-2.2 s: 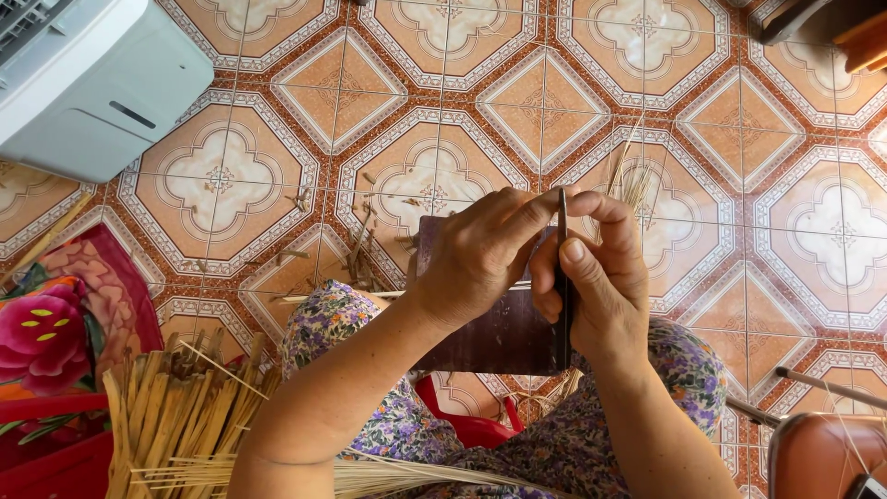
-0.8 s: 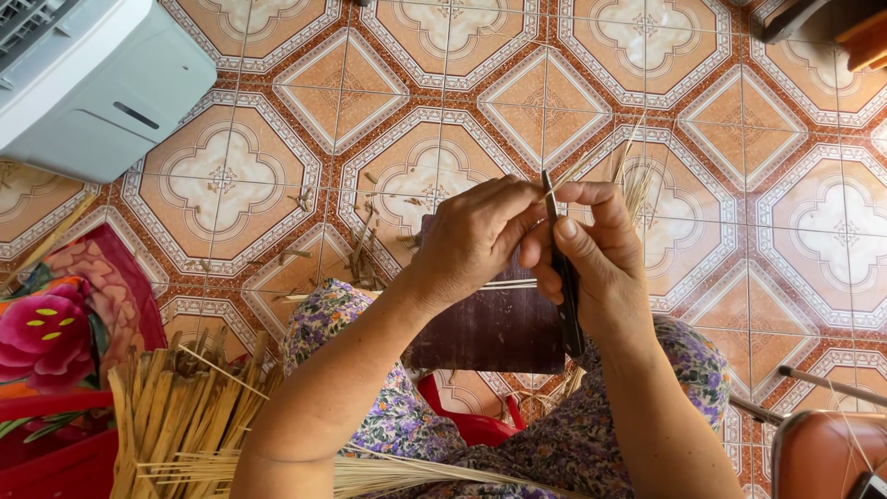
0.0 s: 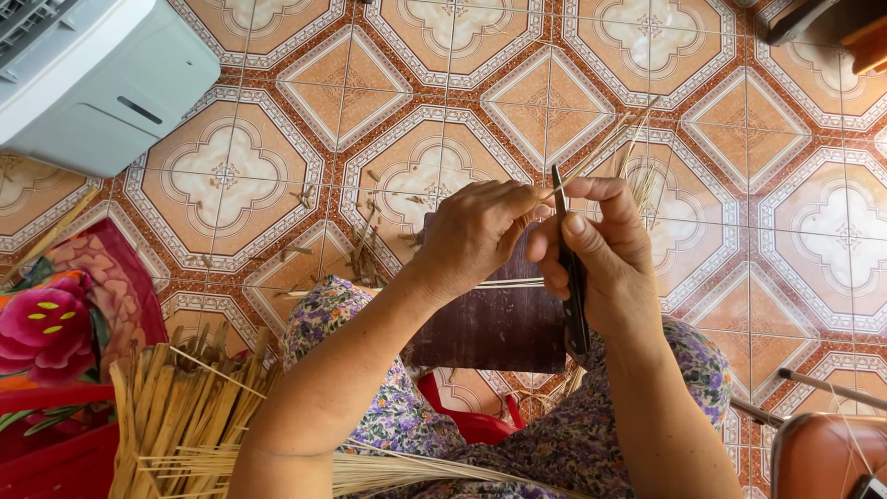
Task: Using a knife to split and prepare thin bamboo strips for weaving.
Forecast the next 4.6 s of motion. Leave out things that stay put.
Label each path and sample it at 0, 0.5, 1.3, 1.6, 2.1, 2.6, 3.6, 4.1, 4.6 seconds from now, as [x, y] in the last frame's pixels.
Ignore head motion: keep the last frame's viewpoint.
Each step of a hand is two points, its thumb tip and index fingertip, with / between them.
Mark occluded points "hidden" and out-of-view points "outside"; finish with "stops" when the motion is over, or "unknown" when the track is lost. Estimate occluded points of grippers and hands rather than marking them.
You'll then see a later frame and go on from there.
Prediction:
black-handled knife: [570, 261] [559, 266] [623, 231] [707, 234] [696, 264] [560, 456] [602, 423] [661, 298] [536, 220]
thin bamboo strip: [568, 180] [542, 176] [347, 86] [344, 106] [495, 170] [420, 427] [356, 408] hidden hidden
thin bamboo strip: [506, 286] [506, 286] [506, 286] [506, 286] [506, 286] [506, 286] [491, 259] [513, 161] [449, 116]
left hand: [536, 211]/[547, 194] [529, 203]/[530, 194] [363, 97]/[375, 76] [315, 95]/[318, 69] [323, 99]/[342, 88] [393, 361]/[406, 338] [499, 242]/[499, 241] [511, 150]/[522, 151] outside
right hand: [576, 215]/[569, 190] [555, 211]/[547, 186] [642, 176]/[639, 158] [765, 169]/[748, 147] [646, 246]/[650, 224] [553, 460]/[539, 440] [591, 427]/[575, 385] [622, 299]/[604, 281] [505, 218]/[501, 207]

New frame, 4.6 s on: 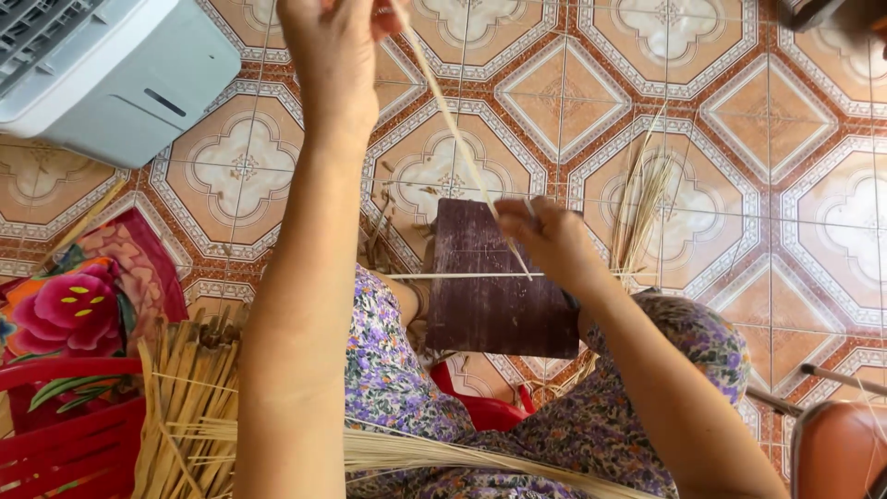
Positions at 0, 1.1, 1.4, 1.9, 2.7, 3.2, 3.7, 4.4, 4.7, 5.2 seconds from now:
black-handled knife: [538, 225] [580, 234] [602, 245] [599, 273] [595, 274] [599, 274] [599, 272] [593, 264] [603, 262] [606, 257]
thin bamboo strip: [452, 125] [576, 166] [570, 169] [597, 186] [596, 186] [598, 189] [597, 185] [591, 184] [596, 186] [599, 186]
left hand: outside [549, 180]/[572, 165] [561, 177]/[579, 144] [582, 203]/[601, 167] [579, 207]/[605, 168] [574, 211]/[605, 176] [577, 210]/[595, 186] [584, 201]/[588, 182] [579, 202]/[597, 180] [579, 203]/[595, 182]
right hand: [507, 223]/[504, 212] [607, 168]/[557, 168] [629, 200]/[619, 165] [620, 235]/[610, 193] [616, 236]/[611, 195] [619, 235]/[612, 198] [619, 230]/[612, 195] [612, 218]/[610, 188] [616, 213]/[613, 186] [626, 207]/[622, 181]

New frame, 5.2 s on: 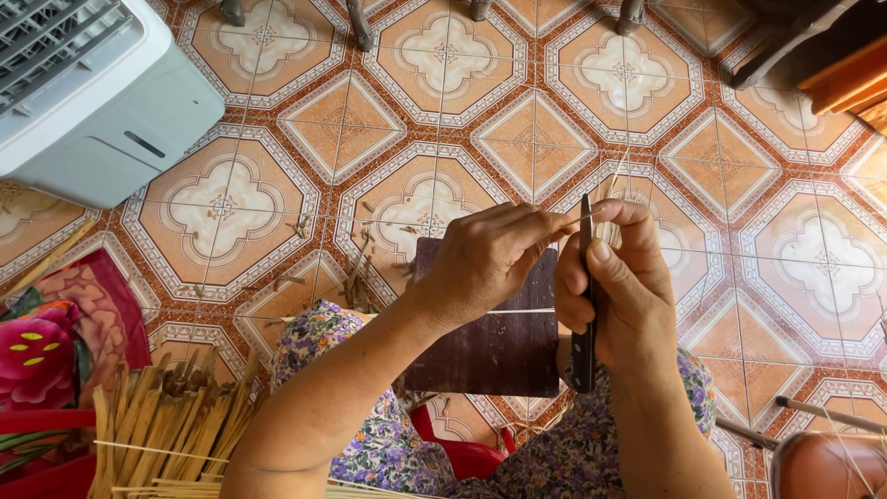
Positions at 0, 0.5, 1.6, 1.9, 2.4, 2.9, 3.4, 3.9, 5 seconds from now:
black-handled knife: [585, 292] [581, 286] [549, 295] [536, 279] [555, 203] [594, 270] [601, 282] [637, 268] [693, 257]
thin bamboo strip: [575, 222] [571, 214] [536, 190] [511, 197] [525, 213] [586, 224] [605, 222] [637, 219] [689, 211]
left hand: [556, 238]/[571, 218] [550, 236]/[554, 221] [552, 194]/[556, 179] [528, 179]/[532, 165] [396, 144]/[458, 136] [553, 250]/[567, 265] [545, 263]/[556, 289] [553, 280]/[566, 298] [548, 249]/[557, 271]
right hand: [602, 244]/[597, 218] [598, 235]/[596, 211] [540, 223]/[539, 199] [524, 220]/[521, 208] [562, 212]/[562, 196] [584, 239]/[596, 204] [592, 251]/[596, 220] [632, 233]/[640, 220] [702, 217]/[714, 206]

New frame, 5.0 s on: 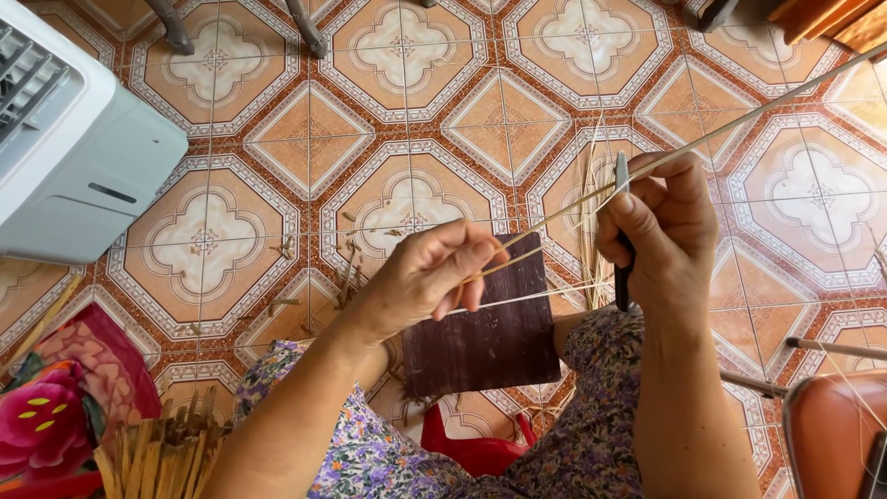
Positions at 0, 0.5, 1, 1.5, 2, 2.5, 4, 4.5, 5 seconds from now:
black-handled knife: [622, 233] [633, 229] [635, 227] [623, 229] [627, 224] [660, 213] [636, 211] [673, 205] [684, 222]
thin bamboo strip: [610, 189] [625, 182] [623, 183] [614, 184] [591, 199] [540, 231] [547, 164] [344, 223] hidden
fine bamboo sliver: hidden hidden hidden hidden hidden hidden [683, 136] [669, 131] [598, 101]
left hand: [481, 247]/[499, 266] [584, 207]/[588, 223] [525, 235]/[523, 264] [541, 225]/[542, 254] [562, 220]/[564, 253] [494, 256]/[499, 289] [540, 173]/[546, 176] [440, 43]/[455, 55] [348, 138]/[332, 79]
right hand: [624, 192]/[634, 179] [632, 187]/[646, 169] [635, 185]/[642, 167] [619, 190]/[631, 174] [626, 184]/[636, 170] [673, 161]/[678, 153] [658, 138]/[640, 152] [732, 121]/[710, 136] [764, 142]/[740, 158]

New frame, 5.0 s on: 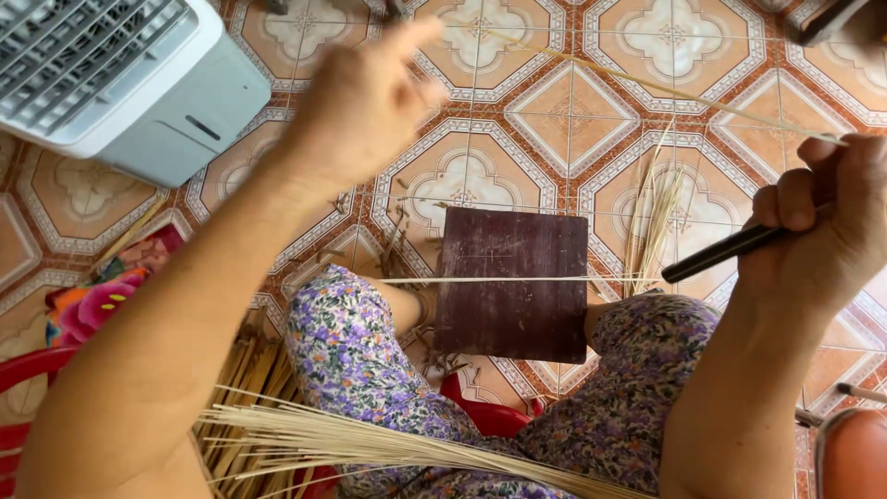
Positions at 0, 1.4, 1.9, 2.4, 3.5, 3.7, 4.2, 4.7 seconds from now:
black-handled knife: [762, 237] hidden hidden [609, 220] [546, 230] stops
thin bamboo strip: hidden hidden hidden [556, 144] [532, 153] stops

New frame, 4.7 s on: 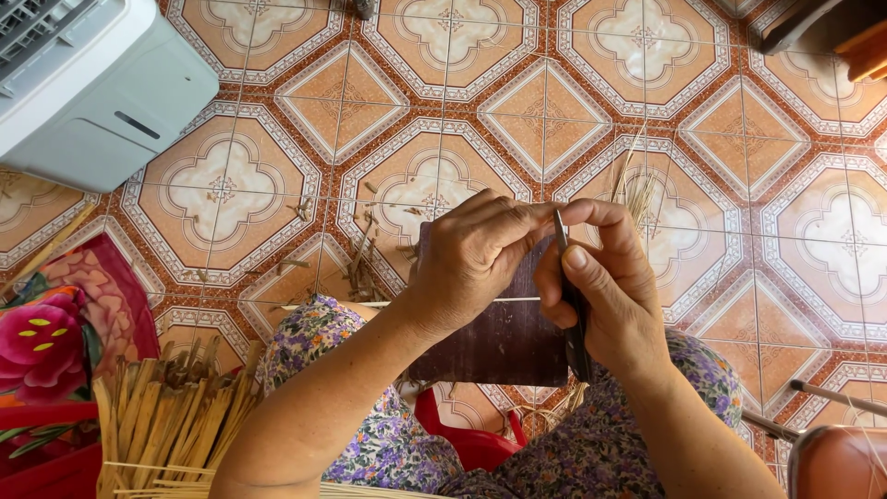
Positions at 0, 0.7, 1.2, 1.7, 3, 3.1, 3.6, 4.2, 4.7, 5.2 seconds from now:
black-handled knife: [571, 291] [565, 290] [587, 290] [615, 289] [658, 295] [662, 294] [655, 289] [577, 242] [570, 294] [612, 274]
thin bamboo strip: [553, 209] [550, 209] [572, 215] [599, 210] [684, 211] [692, 212] [667, 205] [494, 107] [406, 127] [594, 229]
left hand: [543, 229]/[564, 200] [543, 228]/[555, 195] [556, 233]/[572, 199] [582, 225]/[597, 200] [647, 237]/[681, 202] [648, 234]/[680, 203] [643, 225]/[656, 206] [485, 47]/[505, 20] outside [490, 174]/[501, 170]
right hand: [575, 249]/[564, 218] [569, 244]/[561, 216] [600, 240]/[590, 212] [629, 236]/[623, 204] [678, 236]/[668, 216] [685, 236]/[675, 209] [680, 230]/[668, 212] [534, 242]/[543, 211] [527, 262]/[514, 270] [599, 216]/[584, 237]

